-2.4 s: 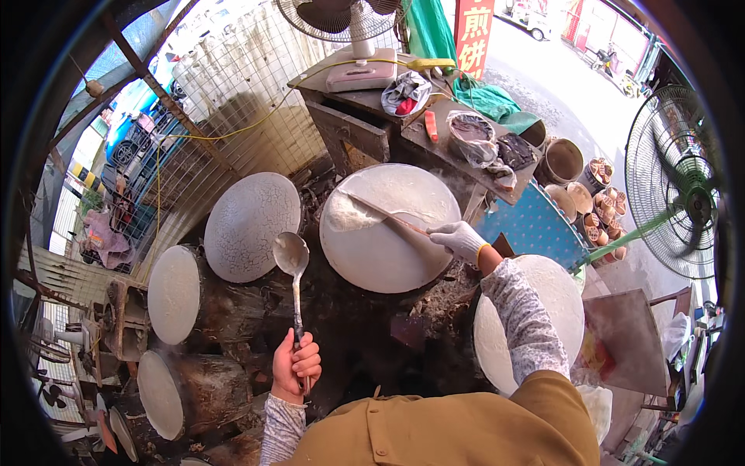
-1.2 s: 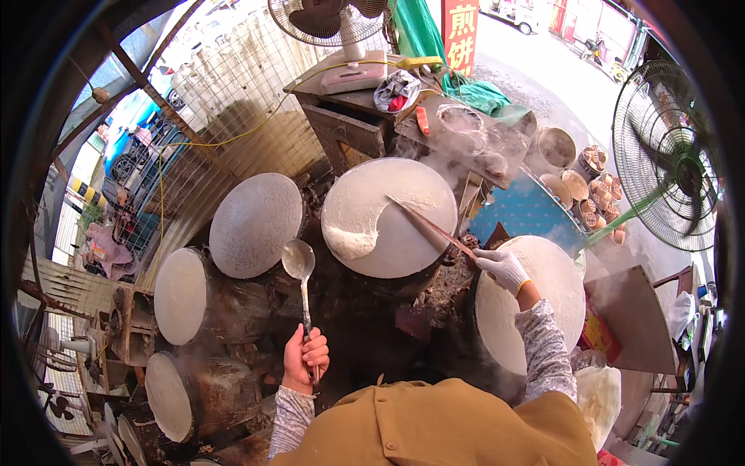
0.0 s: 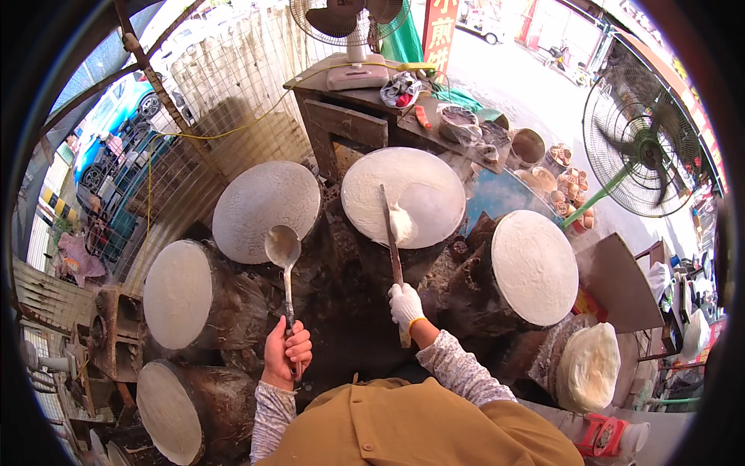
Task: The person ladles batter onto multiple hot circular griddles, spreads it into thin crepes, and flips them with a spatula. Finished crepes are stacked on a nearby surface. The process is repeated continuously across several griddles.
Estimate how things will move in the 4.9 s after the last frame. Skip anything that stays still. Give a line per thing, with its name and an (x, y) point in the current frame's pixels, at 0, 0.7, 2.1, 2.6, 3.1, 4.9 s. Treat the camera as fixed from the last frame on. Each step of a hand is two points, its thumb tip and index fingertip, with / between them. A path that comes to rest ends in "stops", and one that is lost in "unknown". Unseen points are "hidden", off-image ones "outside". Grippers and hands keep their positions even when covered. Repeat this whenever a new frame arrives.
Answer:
metal ladle with dark handle: (287, 285) hidden (363, 261) (365, 259) (376, 253) outside
long flat wooden spatula: (392, 250) (445, 239) (444, 222) (434, 208) (446, 198) outside
right hand: (393, 286)/(391, 293) (451, 270)/(447, 281) (452, 245)/(451, 236) (451, 240)/(449, 233) (454, 228)/(452, 225) (359, 451)/(336, 451)

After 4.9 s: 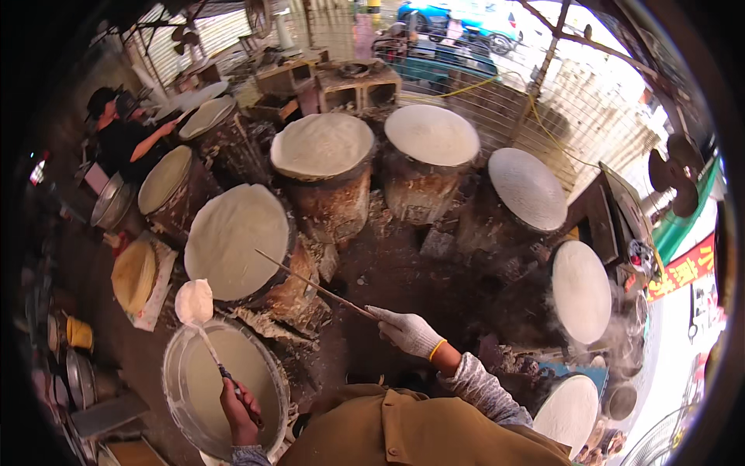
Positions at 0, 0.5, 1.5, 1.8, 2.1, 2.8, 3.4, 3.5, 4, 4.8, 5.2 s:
metal ladle with dark handle: (212, 349) (247, 403) (130, 420) (177, 421) (218, 346) (529, 157) (537, 192) (538, 181) (511, 141) (482, 156) (479, 155)
long flat wooden spatula: (326, 292) (251, 366) (169, 395) (205, 372) (289, 311) (545, 226) (539, 229) (539, 224) (542, 191) (530, 189) (528, 187)
left hand: (221, 378)/(239, 391) (258, 417)/(269, 421) (152, 451)/(173, 457) (187, 441)/(196, 451) (217, 365)/(224, 378) (516, 162)/(520, 175) (526, 204)/(516, 205) (525, 193)/(516, 193) (496, 150)/(499, 163) (464, 163)/(464, 173) (461, 165)/(462, 174)
right hand: (383, 328)/(371, 308) (277, 363)/(279, 360) (220, 391)/(211, 386) (251, 368)/(237, 360) (350, 321)/(336, 309) (540, 261)/(539, 255) (515, 261)/(531, 254) (515, 261)/(530, 252) (533, 210)/(537, 207) (525, 208)/(526, 209) (527, 209)/(528, 210)

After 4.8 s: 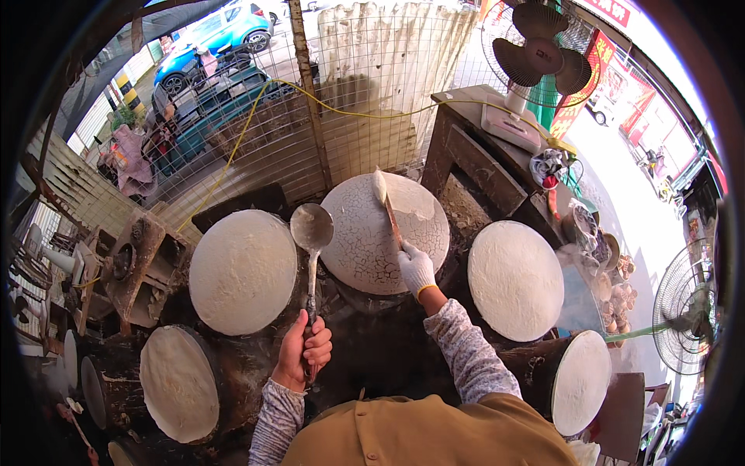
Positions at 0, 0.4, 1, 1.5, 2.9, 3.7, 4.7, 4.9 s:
metal ladle with dark handle: (312, 277) (308, 280) (319, 285) (319, 306) (332, 318) (295, 350) (321, 329) (330, 324)
long flat wooden spatula: (391, 219) (386, 217) (401, 202) (387, 202) (426, 270) (353, 284) (397, 298) (431, 260)
left hand: (301, 309)/(312, 330) (300, 315)/(312, 335) (317, 326)/(333, 344) (320, 341)/(337, 355) (334, 347)/(349, 362) (294, 381)/(308, 399) (318, 360)/(332, 378) (326, 355)/(340, 372)
right hand: (402, 251)/(402, 244) (405, 247)/(405, 241) (431, 228)/(427, 223) (426, 219)/(421, 219) (479, 275)/(470, 273) (369, 328)/(374, 332) (426, 333)/(425, 347) (445, 301)/(442, 312)

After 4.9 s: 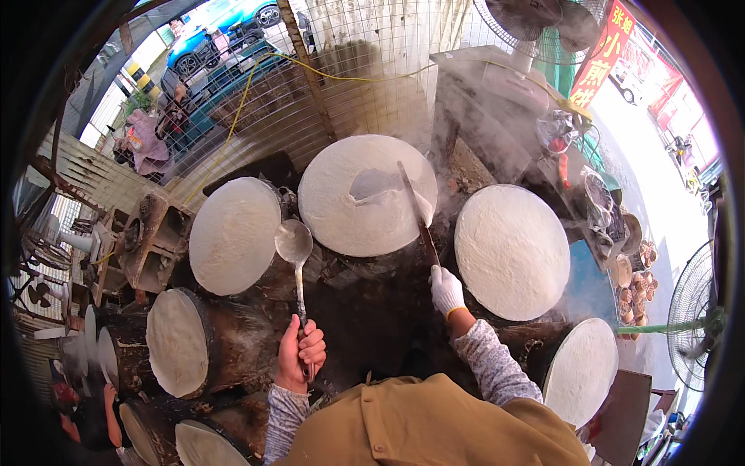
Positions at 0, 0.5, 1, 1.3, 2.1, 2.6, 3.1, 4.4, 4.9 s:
metal ladle with dark handle: (299, 284) (313, 275) (313, 278) (313, 280) (311, 288) (323, 273) (354, 228) outside outside
long flat wooden spatula: (421, 224) (425, 212) (428, 191) (432, 188) (420, 189) (387, 192) (362, 223) (303, 362) (259, 268)
left hand: (295, 315)/(305, 333) (308, 306)/(318, 324) unknown
right hand: (434, 268)/(433, 279) (427, 268)/(437, 244) (434, 232)/(437, 221) (440, 226)/(442, 218) (427, 223)/(425, 215) (414, 227)/(412, 222) (393, 282)/(393, 280) (347, 388)/(344, 372) (297, 291)/(295, 278)

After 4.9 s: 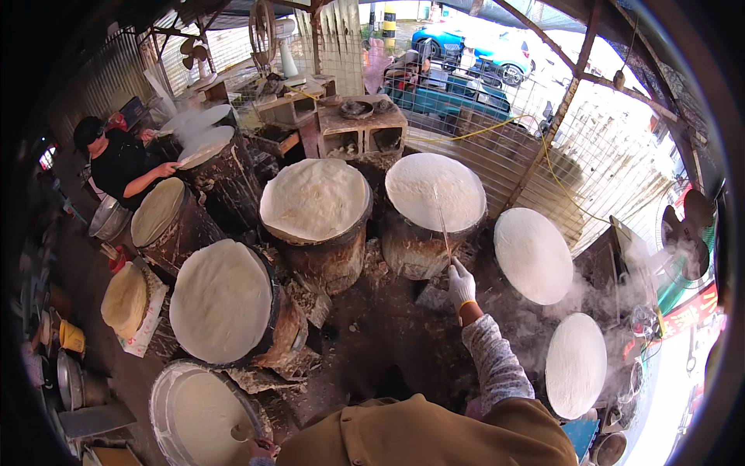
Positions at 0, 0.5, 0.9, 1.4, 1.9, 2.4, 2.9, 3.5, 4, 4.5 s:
long flat wooden spatula: (443, 227) (440, 207) (447, 217) (418, 202) (405, 210) (427, 198) (401, 202) (406, 205) (392, 225) (432, 241)
right hand: (452, 266)/(454, 258) (453, 233)/(453, 229) (460, 251)/(460, 243) (430, 229)/(430, 225) (423, 238)/(419, 234) (439, 229)/(437, 226) (417, 229)/(413, 225) (419, 234)/(415, 229) (418, 256)/(408, 250) (454, 271)/(444, 270)

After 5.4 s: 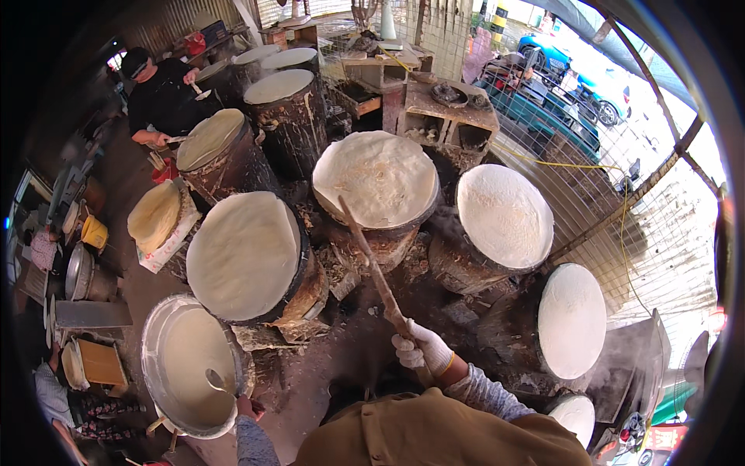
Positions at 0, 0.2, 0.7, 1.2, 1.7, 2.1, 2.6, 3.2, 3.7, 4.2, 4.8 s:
metal ladle with dark handle: (225, 390) (229, 386) (220, 413) (219, 387) (225, 384) (230, 381) (230, 401) (227, 407) (228, 396) stops
long flat wooden spatula: (376, 274) (317, 299) (215, 401) (168, 430) (195, 420) (190, 420) (176, 391) (202, 373) (241, 301) (404, 275) (406, 266)
left hand: (249, 394)/(249, 399) (249, 393)/(253, 399) (233, 420)/(244, 425) (245, 416)/(254, 422) (246, 417)/(251, 425) (256, 420)/(261, 421) (242, 420)/(247, 427) (237, 421)/(245, 429) (239, 400)/(250, 408) (239, 394)/(243, 403) (244, 395)/(243, 404)
right hand: (414, 322)/(391, 318) (366, 358)/(346, 348) (266, 413)/(257, 403) (174, 437)/(175, 436) (196, 431)/(198, 431) (195, 433)/(199, 437) (191, 390)/(191, 396) (229, 388)/(229, 389) (288, 369)/(283, 346) (417, 331)/(418, 314) (422, 325)/(428, 307)

